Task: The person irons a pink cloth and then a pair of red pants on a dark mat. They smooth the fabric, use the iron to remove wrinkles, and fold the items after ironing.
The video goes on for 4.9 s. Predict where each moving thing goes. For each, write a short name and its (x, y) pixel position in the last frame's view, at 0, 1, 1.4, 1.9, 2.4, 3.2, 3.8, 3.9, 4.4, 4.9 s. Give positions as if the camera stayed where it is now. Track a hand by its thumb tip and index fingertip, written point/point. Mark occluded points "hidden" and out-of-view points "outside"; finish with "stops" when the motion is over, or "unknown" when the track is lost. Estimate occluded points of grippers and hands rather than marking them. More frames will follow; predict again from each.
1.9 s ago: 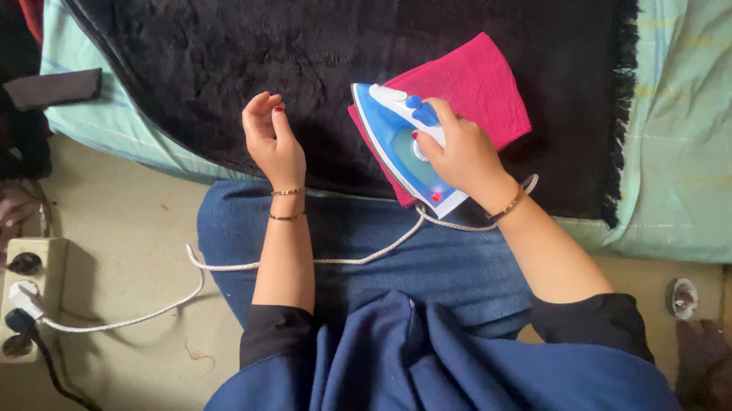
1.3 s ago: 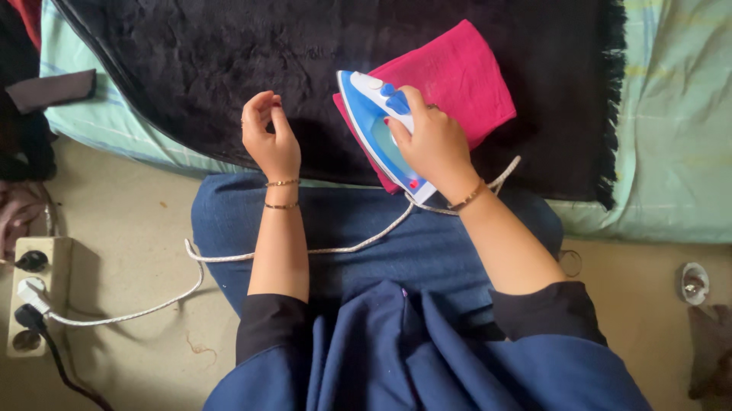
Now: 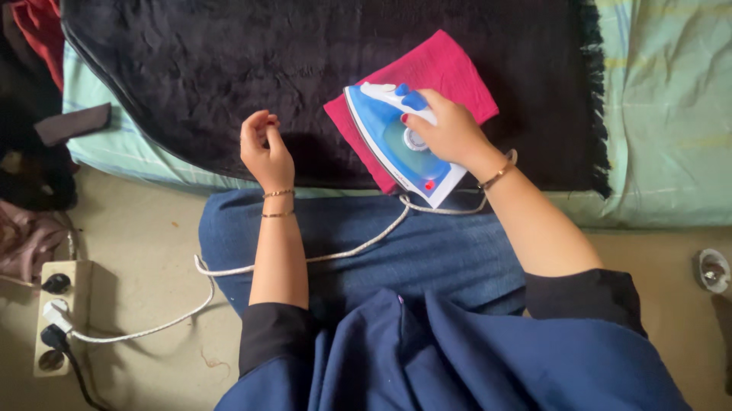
blue and white steam iron: (403, 143) (381, 142) (381, 144) (379, 143) (395, 125) (389, 132) (413, 124) (414, 126) (411, 126) (437, 114)
left hand: (267, 122)/(267, 112) (266, 120)/(263, 108) (268, 120)/(264, 110) (267, 121)/(264, 111) (270, 118)/(268, 110) (333, 145)/(315, 118) (333, 146)/(317, 118) (332, 140)/(311, 110) (385, 153)/(361, 110) (320, 131)/(303, 108)
right hand: (405, 119)/(412, 96) (393, 101)/(389, 138) (385, 101)/(389, 137) (376, 124)/(388, 114) (399, 95)/(406, 89) (391, 108)/(403, 98) (416, 98)/(431, 99) (420, 102)/(433, 100) (410, 107)/(432, 98) (438, 96)/(457, 88)

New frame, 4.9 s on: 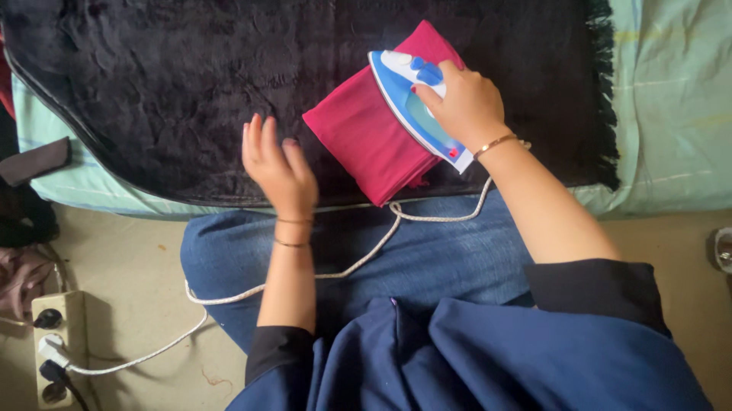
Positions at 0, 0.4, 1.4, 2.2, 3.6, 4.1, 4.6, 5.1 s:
blue and white steam iron: (420, 108) (421, 105) (416, 110) (528, 57) (615, 96) stops
folded pink cloth: (377, 120) (377, 120) (377, 120) (377, 120) (557, 157) outside (697, 149) (710, 138)
left hand: (295, 142)/(273, 121) (302, 119)/(299, 120) (298, 119)/(295, 124) (298, 116)/(296, 116) (468, 116)/(476, 105) (642, 200)/(637, 160) (602, 166)/(576, 134) (606, 212)/(591, 170)
right hand: (418, 90)/(439, 79) (425, 63)/(424, 93) (407, 86)/(429, 78) (533, 28)/(543, 42) (540, 162)/(541, 120) (730, 216)/outside (675, 156)/(659, 148) (662, 215)/(687, 213)

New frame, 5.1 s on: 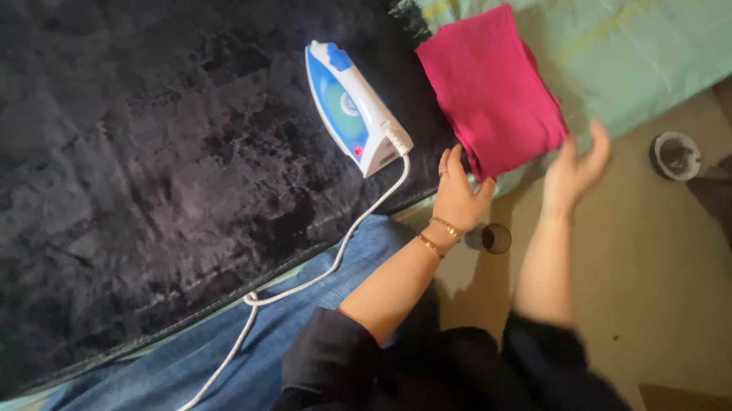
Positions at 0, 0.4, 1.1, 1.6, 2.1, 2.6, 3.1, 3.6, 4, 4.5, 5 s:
drinking glass with dark drink: (489, 239) (504, 233) outside hidden hidden hidden (492, 241) (485, 231) (477, 216) stops
left hand: (490, 181)/(456, 146) (494, 198)/(480, 169) (315, 250)/(309, 225) (219, 284)/(212, 261) (205, 284)/(197, 264) (217, 276)/(211, 256) (269, 235)/(269, 220) (336, 200)/(336, 187) (330, 200)/(331, 187) (223, 223)/(201, 207) (13, 345)/outside
right hand: (570, 143)/(592, 130) (478, 230)/(526, 218) (390, 383)/(440, 292) outside unknown

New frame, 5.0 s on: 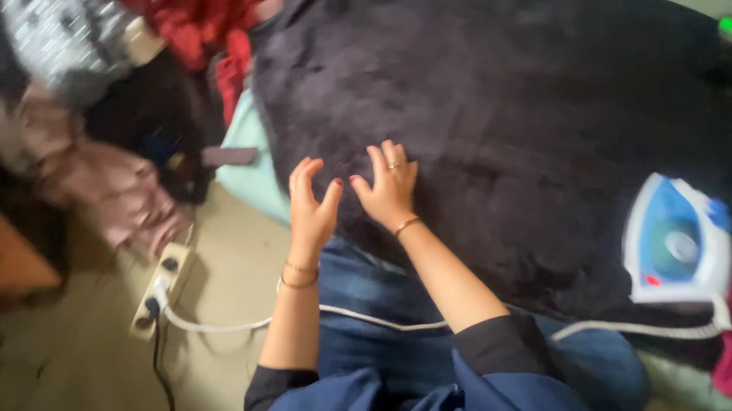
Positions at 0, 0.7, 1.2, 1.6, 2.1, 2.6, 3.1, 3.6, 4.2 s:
red pants: (226, 51) (226, 51) (214, 39) (201, 11) (449, 187) (497, 210) (576, 257) (642, 218) (639, 133)
left hand: (334, 185)/(318, 165) (191, 122)/(174, 117) (222, 76)/(218, 68) (200, 7)/(194, 22) (542, 313)/(560, 291) (365, 228)/(378, 201) (553, 207)/(562, 150) (533, 213)/(540, 189) outside
right hand: (354, 180)/(371, 151) (343, 177)/(356, 146) (346, 174)/(358, 143) (347, 173)/(362, 142) (527, 201)/(501, 193) (524, 256)/(517, 260) (526, 234)/(569, 183) outside outside

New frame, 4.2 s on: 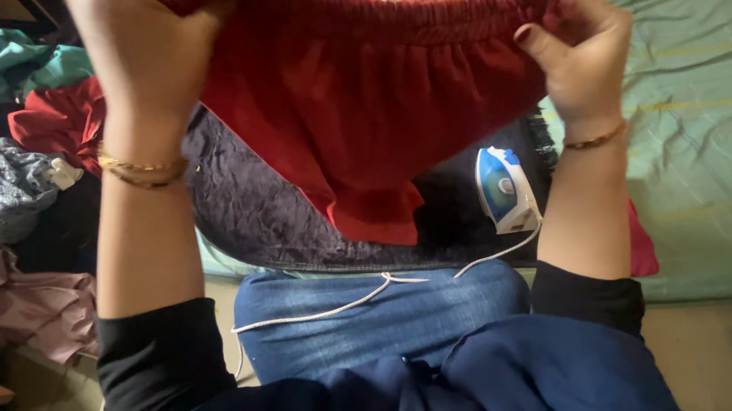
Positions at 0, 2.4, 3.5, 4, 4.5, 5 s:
red pants: (368, 97) (362, 78) (372, 167) (368, 165) (362, 178) (359, 187)
left hand: (207, 18)/(200, 2) (140, 57)/(137, 46) (254, 182)/(257, 187) (211, 163)/(221, 161) (120, 118)/(129, 107) (197, 135)/(199, 138)
right hand: (528, 30)/(550, 20) (616, 10)/outside (475, 255)/(469, 255) (512, 216)/(499, 207) (628, 137)/(612, 131) (524, 133)/(518, 132)

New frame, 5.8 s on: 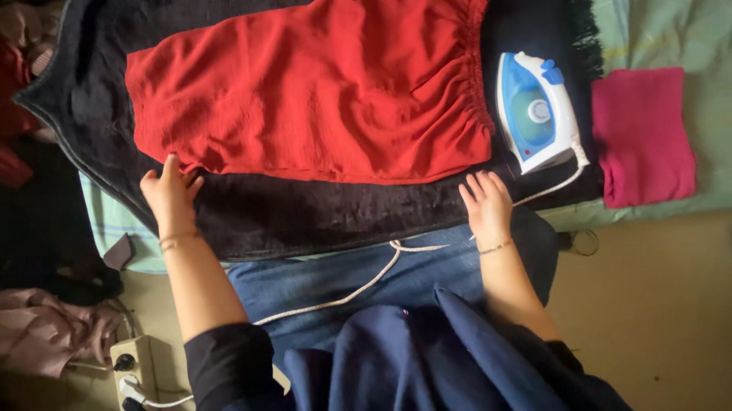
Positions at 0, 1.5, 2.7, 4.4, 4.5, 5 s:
red pants: (320, 97) (314, 136) (319, 110) (320, 131) (323, 148) (327, 156)
left hand: (173, 157)/(162, 163) (127, 210)/(96, 187) (130, 147)/(128, 153) outside (24, 147)/(9, 138) (132, 139)/(126, 133)
right hand: (485, 174)/(484, 167) (507, 188)/(495, 169) (509, 104)/(520, 121) outside outside (500, 71)/(503, 59)

